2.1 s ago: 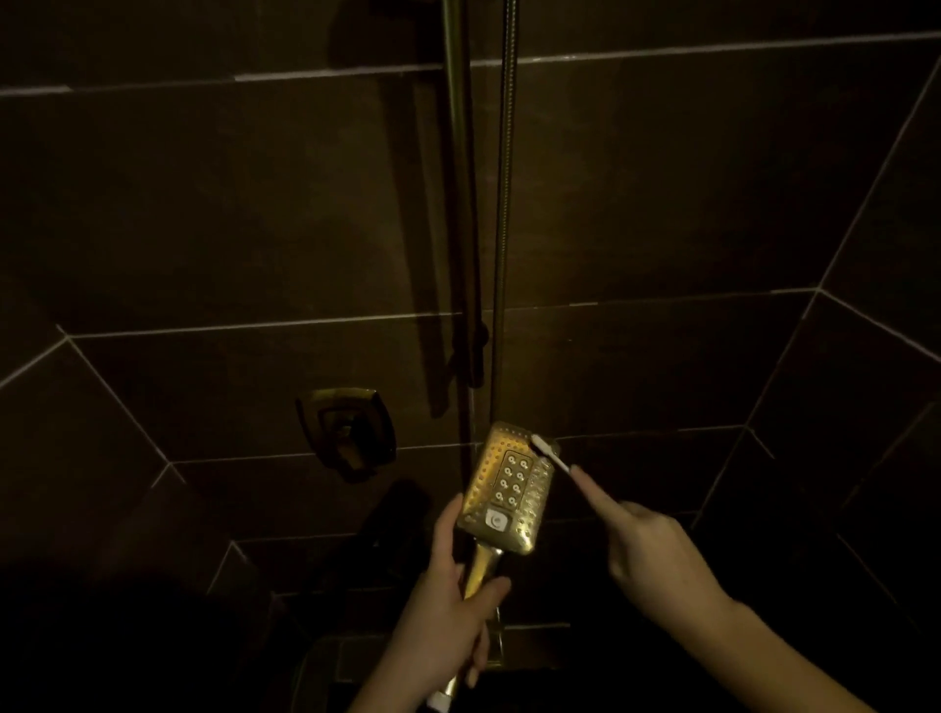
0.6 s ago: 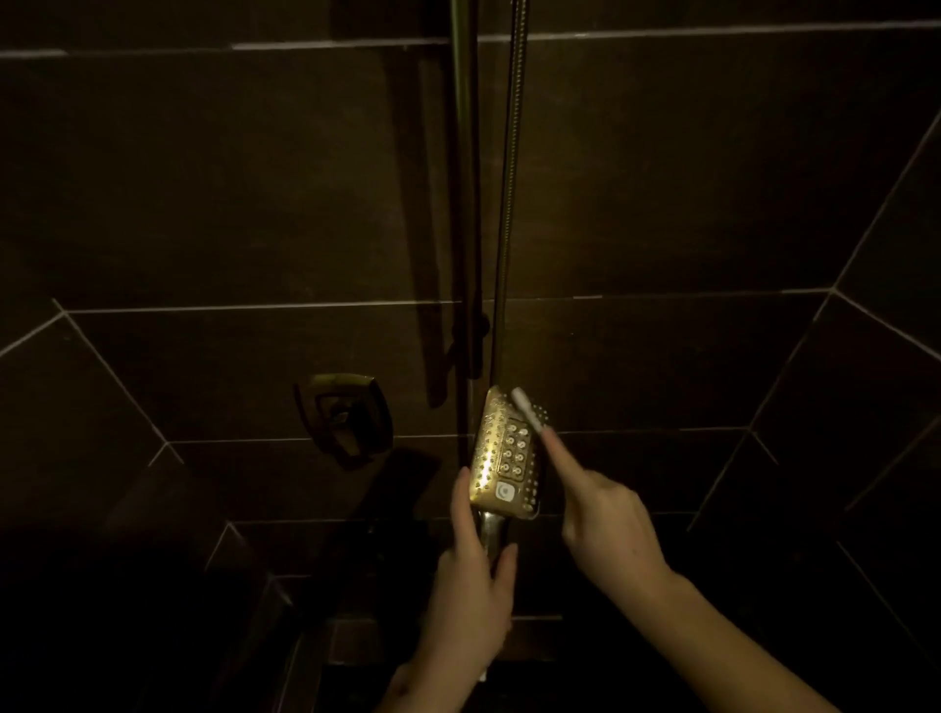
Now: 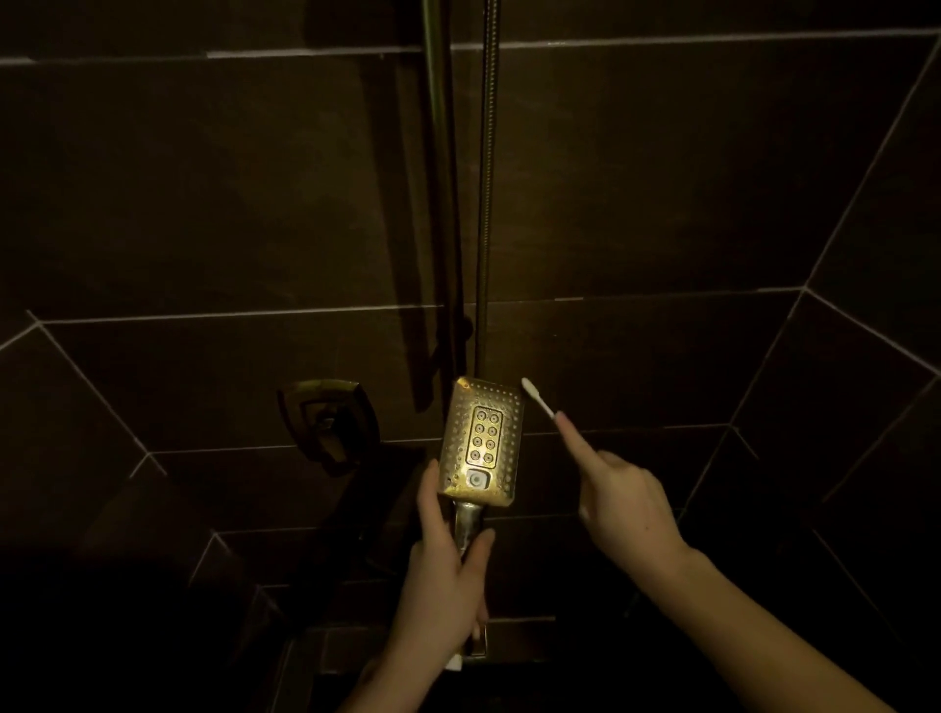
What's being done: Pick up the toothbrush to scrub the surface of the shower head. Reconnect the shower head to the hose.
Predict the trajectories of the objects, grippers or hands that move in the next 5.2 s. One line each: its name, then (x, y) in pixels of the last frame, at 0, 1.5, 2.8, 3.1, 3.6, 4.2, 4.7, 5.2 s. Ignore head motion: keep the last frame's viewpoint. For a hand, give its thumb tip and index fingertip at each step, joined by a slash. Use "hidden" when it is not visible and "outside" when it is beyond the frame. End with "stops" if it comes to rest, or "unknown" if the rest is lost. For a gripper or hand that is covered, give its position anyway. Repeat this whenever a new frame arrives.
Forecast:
gold handheld shower head: (479, 465) (472, 472) (614, 486) (835, 592) outside (921, 609) (575, 251) outside
white toothbrush: (551, 413) (479, 516) (705, 523) outside hidden hidden hidden hidden
left hand: (489, 531)/(440, 454) (493, 558)/(436, 465) (608, 585)/(568, 470) (794, 702)/(776, 547) outside outside/(862, 563) (583, 350)/(528, 237) (392, 148)/outside
right hand: (575, 474)/(570, 401) (526, 558)/(498, 493) (711, 546)/(709, 512) outside unknown

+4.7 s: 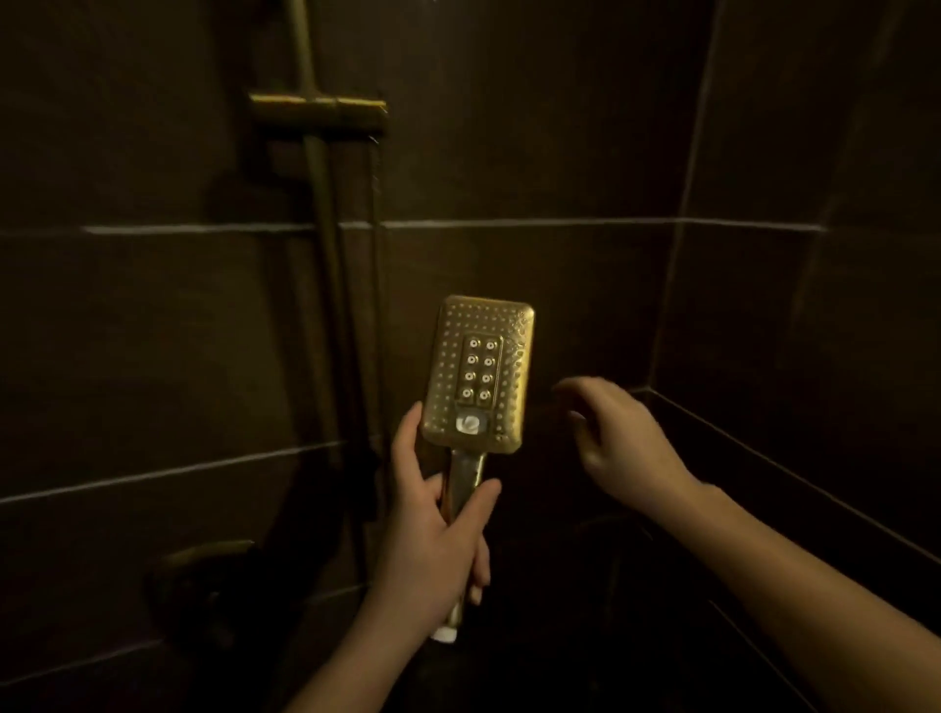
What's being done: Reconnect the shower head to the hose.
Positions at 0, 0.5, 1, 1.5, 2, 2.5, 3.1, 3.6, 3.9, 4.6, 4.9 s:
gold handheld shower head: (475, 404) (244, 235) (206, 190) (165, 253) (195, 458) outside outside outside outside outside outside
flexible metal shower hose: (379, 382) (379, 382) (389, 311) (376, 274) (459, 379) (349, 705) outside outside outside outside outside
left hand: (495, 490)/(434, 398) (310, 344)/(168, 212) (273, 311)/(130, 159) (241, 371)/(96, 240) (256, 568)/(163, 479) outside outside outside outside outside outside
right hand: (574, 424)/(553, 384) (384, 71)/(376, 63) (370, 94)/(370, 93) outside/(386, 5) (397, 210)/(396, 212) (269, 634)/(251, 619) (192, 682)/(201, 683) (200, 680)/(207, 678) (202, 679)/(210, 675) (220, 664)/(226, 668) (215, 648)/(219, 663)

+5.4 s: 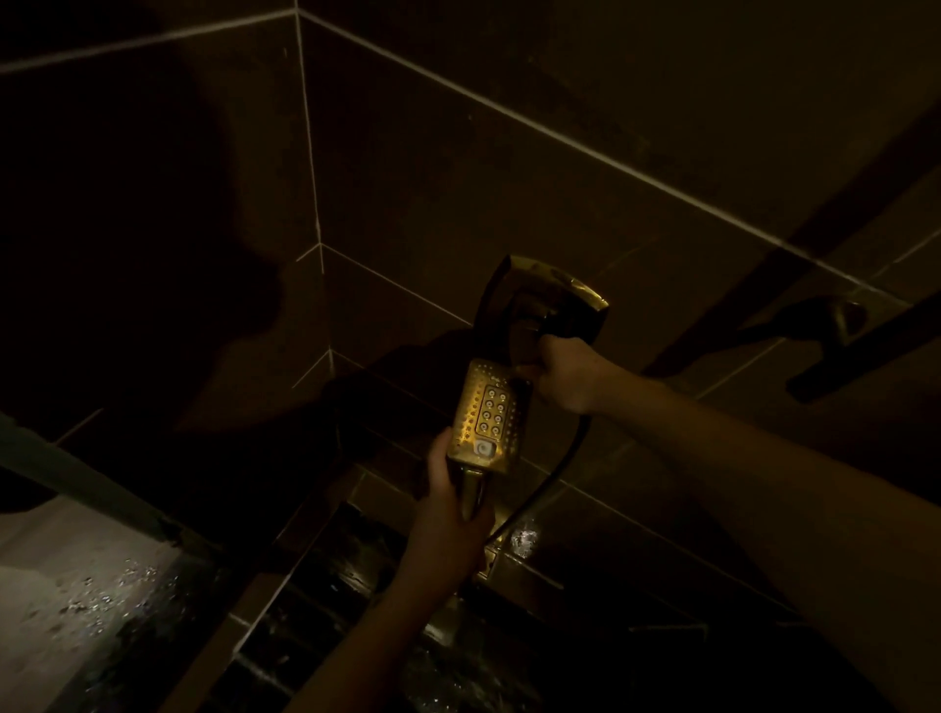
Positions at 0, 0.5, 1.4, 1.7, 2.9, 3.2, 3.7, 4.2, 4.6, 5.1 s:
gold handheld shower head: (485, 432) (478, 429) (494, 441) (492, 443) (490, 406) (504, 376) (463, 408) (526, 396) (492, 396) (473, 416)
flexible metal shower hose: (550, 479) (538, 500) (564, 538) (565, 510) (573, 571) (588, 563) (611, 556) (576, 495) (582, 512) (558, 518)
left hand: (485, 505)/(455, 428) (492, 494)/(453, 420) (501, 519)/(462, 430) (498, 519)/(459, 432) (520, 491)/(453, 409) (539, 466)/(462, 381) (527, 436)/(530, 442) (521, 448)/(506, 393) (499, 472)/(458, 384) (483, 488)/(427, 403)
right hand: (528, 371)/(524, 363) (495, 415)/(489, 410) (534, 418)/(535, 411) (540, 385)/(538, 373) (527, 478)/(520, 468) (539, 474)/(535, 468) (569, 440)/(566, 436) (574, 338)/(580, 330) (552, 378)/(541, 367) (535, 398)/(530, 403)

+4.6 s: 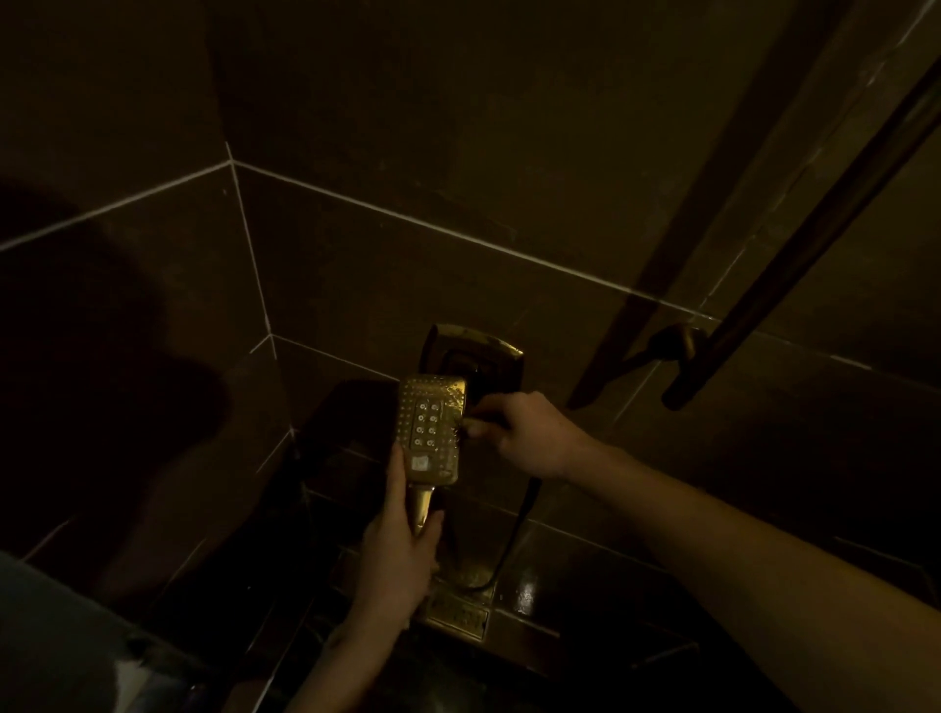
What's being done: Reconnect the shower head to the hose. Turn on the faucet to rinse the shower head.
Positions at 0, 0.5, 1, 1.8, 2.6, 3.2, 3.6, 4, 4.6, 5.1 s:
gold handheld shower head: (426, 445) (418, 466) (380, 465) (361, 465) (377, 461) (356, 480) (348, 493) (357, 470) (490, 390) (451, 332)
flexible metal shower hose: (515, 532) (501, 544) (468, 534) (477, 543) (569, 703) outside outside outside outside (563, 702)
brass faucet lever: (468, 373) (468, 373) (455, 398) (479, 400) stops
left hand: (444, 511)/(394, 439) (435, 530)/(376, 461) (398, 529)/(342, 470) (408, 477)/(404, 495) (461, 451)/(451, 460) (458, 461)/(458, 470) (463, 471)/(455, 472) (481, 464)/(469, 484) (509, 416)/(520, 426) (492, 390)/(517, 395)
right hand: (473, 422)/(465, 414) (467, 441)/(465, 446) (452, 431)/(448, 437) (468, 456)/(467, 454) (528, 565)/(515, 541) (553, 603)/(538, 562) (546, 596)/(531, 573) (552, 586)/(536, 606) (579, 572)/(552, 602) (557, 518)/(518, 542)

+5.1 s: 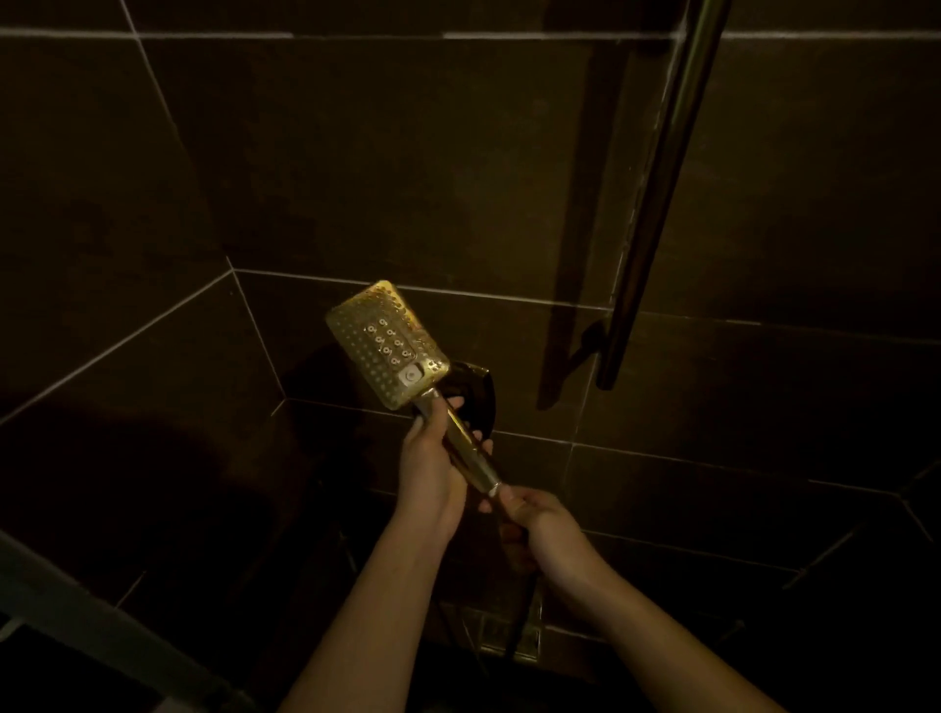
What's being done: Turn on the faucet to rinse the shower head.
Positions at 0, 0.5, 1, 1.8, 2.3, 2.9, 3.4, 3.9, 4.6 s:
gold handheld shower head: (400, 362) (413, 396) (437, 388) (408, 412) (452, 387) (433, 399) (464, 388) (447, 381) (414, 438)
flexible metal shower hose: (520, 617) (545, 592) (553, 643) (566, 675) (567, 696) (585, 704) (578, 711) (557, 712) (597, 708)
left hand: (437, 398)/(462, 399) (449, 401)/(467, 401) (465, 418)/(451, 420) (489, 443)/(458, 441) (494, 440)/(465, 444) (513, 434)/(484, 432) (504, 442)/(466, 438) (480, 427)/(474, 425) (502, 448)/(503, 459)
right hand: (500, 484)/(475, 508) (504, 473)/(486, 501) (508, 503)/(491, 535) (522, 528)/(508, 558) (521, 541)/(499, 571) (544, 535)/(520, 566) (534, 537)/(513, 564) (529, 531)/(512, 561) (501, 580)/(507, 586)

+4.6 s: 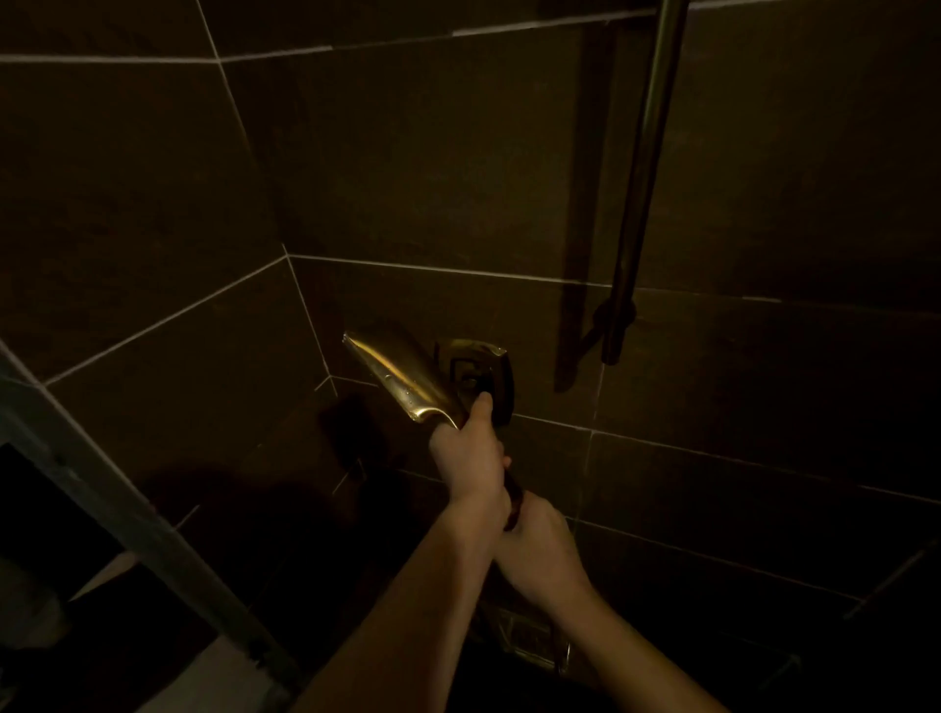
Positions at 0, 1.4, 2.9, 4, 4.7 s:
gold handheld shower head: (409, 385) (323, 397) (277, 406) stops
flexible metal shower hose: (556, 647) (383, 537) (400, 508) (372, 508) (393, 504)
left hand: (488, 401)/(491, 413) (369, 428)/(377, 441) (317, 445)/(316, 446) (308, 444)/(303, 447) (313, 439)/(311, 441)
right hand: (478, 520)/(484, 528) (465, 395)/(470, 407) (462, 377)/(464, 403) (461, 380)/(474, 403) (459, 385)/(470, 410)

